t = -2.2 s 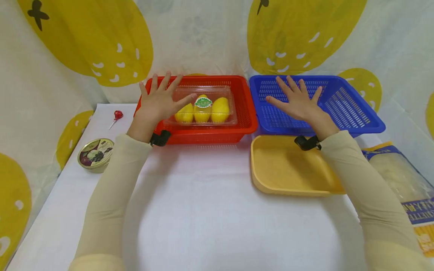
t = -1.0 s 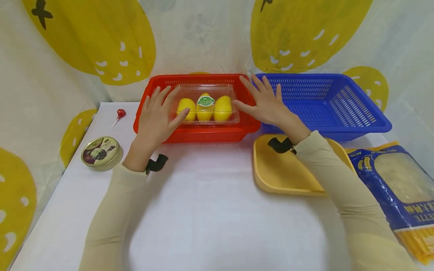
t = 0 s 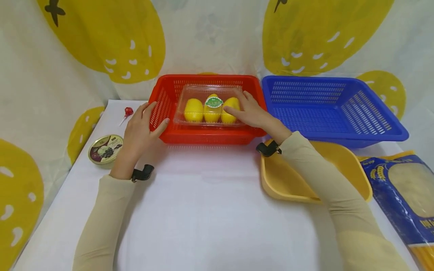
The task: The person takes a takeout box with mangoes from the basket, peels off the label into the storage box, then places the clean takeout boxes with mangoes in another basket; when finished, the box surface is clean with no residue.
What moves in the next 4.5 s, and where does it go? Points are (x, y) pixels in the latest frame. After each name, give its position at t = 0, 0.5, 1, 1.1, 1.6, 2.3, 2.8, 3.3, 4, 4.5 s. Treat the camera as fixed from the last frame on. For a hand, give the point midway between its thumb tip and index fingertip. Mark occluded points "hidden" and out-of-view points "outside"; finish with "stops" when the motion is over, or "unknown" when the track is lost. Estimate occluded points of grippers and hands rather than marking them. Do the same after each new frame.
clear takeout box with mangoes: (211, 106) (210, 106) (208, 106) (208, 106) (207, 106) (205, 106) (204, 103) (204, 98) (201, 92) (200, 93)
green and white sticker label: (214, 102) (214, 102) (212, 103) (211, 103) (209, 103) (207, 102) (207, 99) (207, 93) (205, 88) (206, 88)
left hand: (164, 111) (163, 113) (163, 113) (162, 113) (162, 113) (162, 113) (162, 113) (161, 113) (162, 114) (156, 101)
right hand: (232, 98) (235, 102) (236, 103) (235, 103) (236, 101) (236, 100) (235, 98) (238, 93) (239, 88) (242, 88)

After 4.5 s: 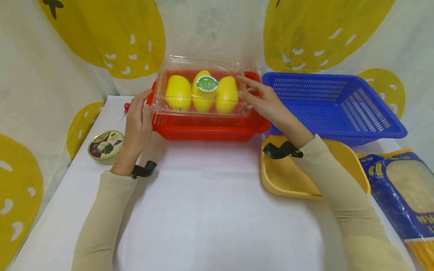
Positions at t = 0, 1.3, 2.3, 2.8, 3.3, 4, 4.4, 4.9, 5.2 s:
clear takeout box with mangoes: (201, 88) (208, 99) (214, 130) (219, 150) (222, 171) (214, 168) (209, 168) stops
green and white sticker label: (207, 84) (216, 94) (222, 126) (226, 147) (228, 166) (217, 167) (212, 165) stops
left hand: (156, 97) (172, 110) (169, 142) (170, 163) (172, 171) (170, 172) (166, 170) (166, 170) (164, 163)
right hand: (242, 84) (256, 97) (266, 133) (271, 153) (271, 170) (257, 177) (250, 175) (249, 176) (249, 171)

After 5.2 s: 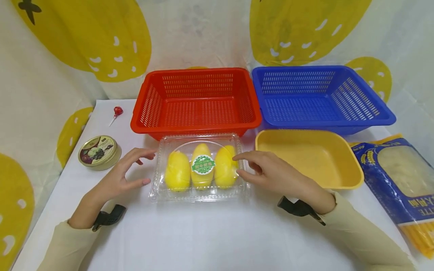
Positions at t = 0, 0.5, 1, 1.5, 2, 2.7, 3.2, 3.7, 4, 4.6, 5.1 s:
green and white sticker label: (203, 165) (203, 165) (202, 164) (202, 165) (202, 165) (202, 166) (201, 165) (202, 166) (202, 165) (204, 164) (216, 160)
left hand: (156, 165) (166, 152) stops
right hand: (241, 168) (225, 164) (215, 162) (212, 162) (211, 162) (211, 163) (209, 160) (211, 160) (211, 159) (214, 156) (229, 153)

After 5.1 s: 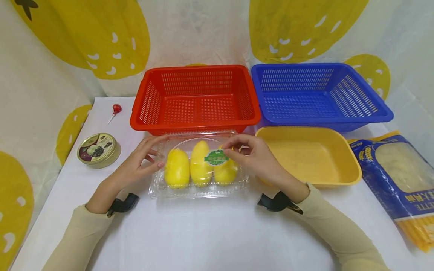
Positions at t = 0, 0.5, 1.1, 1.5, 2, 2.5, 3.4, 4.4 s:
green and white sticker label: (216, 157) (241, 154) (270, 152) (280, 156) (287, 160) (287, 157) (286, 160) (285, 162)
right hand: (229, 151) (254, 147) (283, 146) (291, 150) (298, 154) (298, 155) (299, 155) (312, 140)

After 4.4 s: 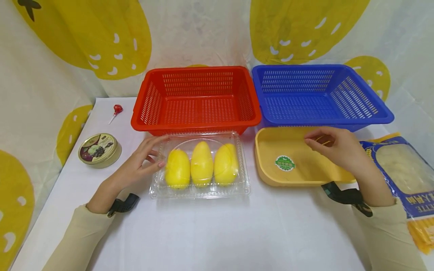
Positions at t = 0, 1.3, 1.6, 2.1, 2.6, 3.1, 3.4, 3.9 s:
clear takeout box with mangoes: (200, 165) (200, 165) (200, 165) (201, 165) (205, 172) (208, 174) (210, 172) (225, 158)
left hand: (170, 151) (171, 151) (171, 152) (170, 151) (172, 155) (171, 153) (171, 149) (181, 136)
right hand: (312, 141) (335, 122) stops

